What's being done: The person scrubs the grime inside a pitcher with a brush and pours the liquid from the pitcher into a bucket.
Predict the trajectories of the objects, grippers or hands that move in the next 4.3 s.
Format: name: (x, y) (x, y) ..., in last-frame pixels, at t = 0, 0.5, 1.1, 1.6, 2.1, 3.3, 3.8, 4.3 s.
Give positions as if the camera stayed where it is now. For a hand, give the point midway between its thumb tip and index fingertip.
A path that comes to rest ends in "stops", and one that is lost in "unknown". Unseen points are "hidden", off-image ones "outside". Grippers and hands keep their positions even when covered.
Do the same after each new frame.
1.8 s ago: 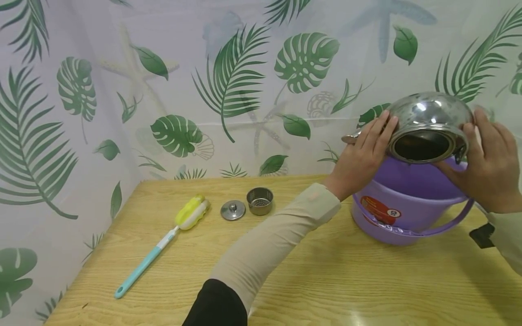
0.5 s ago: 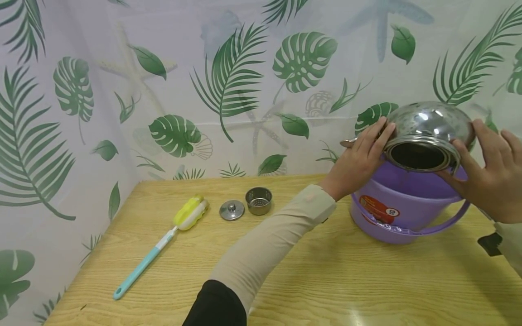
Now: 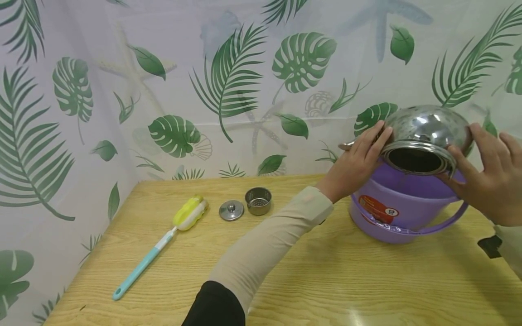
stainless steel pitcher: (425, 139) (425, 140) (426, 136) (427, 135) (429, 131) (434, 119) (437, 119) (436, 130)
left hand: (384, 146) (381, 148) (382, 146) (381, 145) (383, 143) (386, 134) (387, 136) (387, 143)

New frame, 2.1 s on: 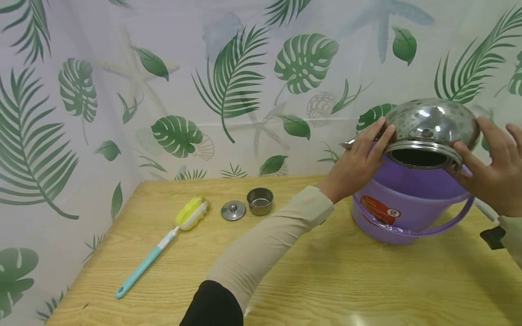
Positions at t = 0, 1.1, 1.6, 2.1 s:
stainless steel pitcher: (431, 132) (437, 120) (439, 120) (438, 131)

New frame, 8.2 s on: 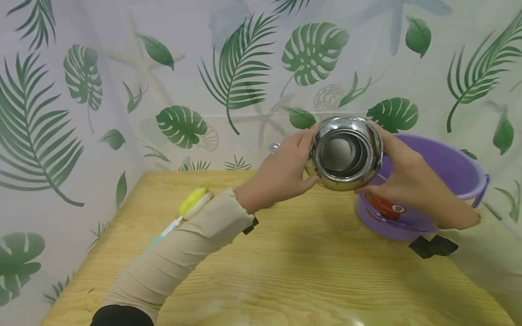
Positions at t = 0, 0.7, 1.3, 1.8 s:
stainless steel pitcher: (344, 154) (306, 191) (301, 207) (301, 206)
left hand: (322, 152) (294, 186) (293, 200) (292, 199)
right hand: (362, 159) (320, 193) (316, 202) (315, 201)

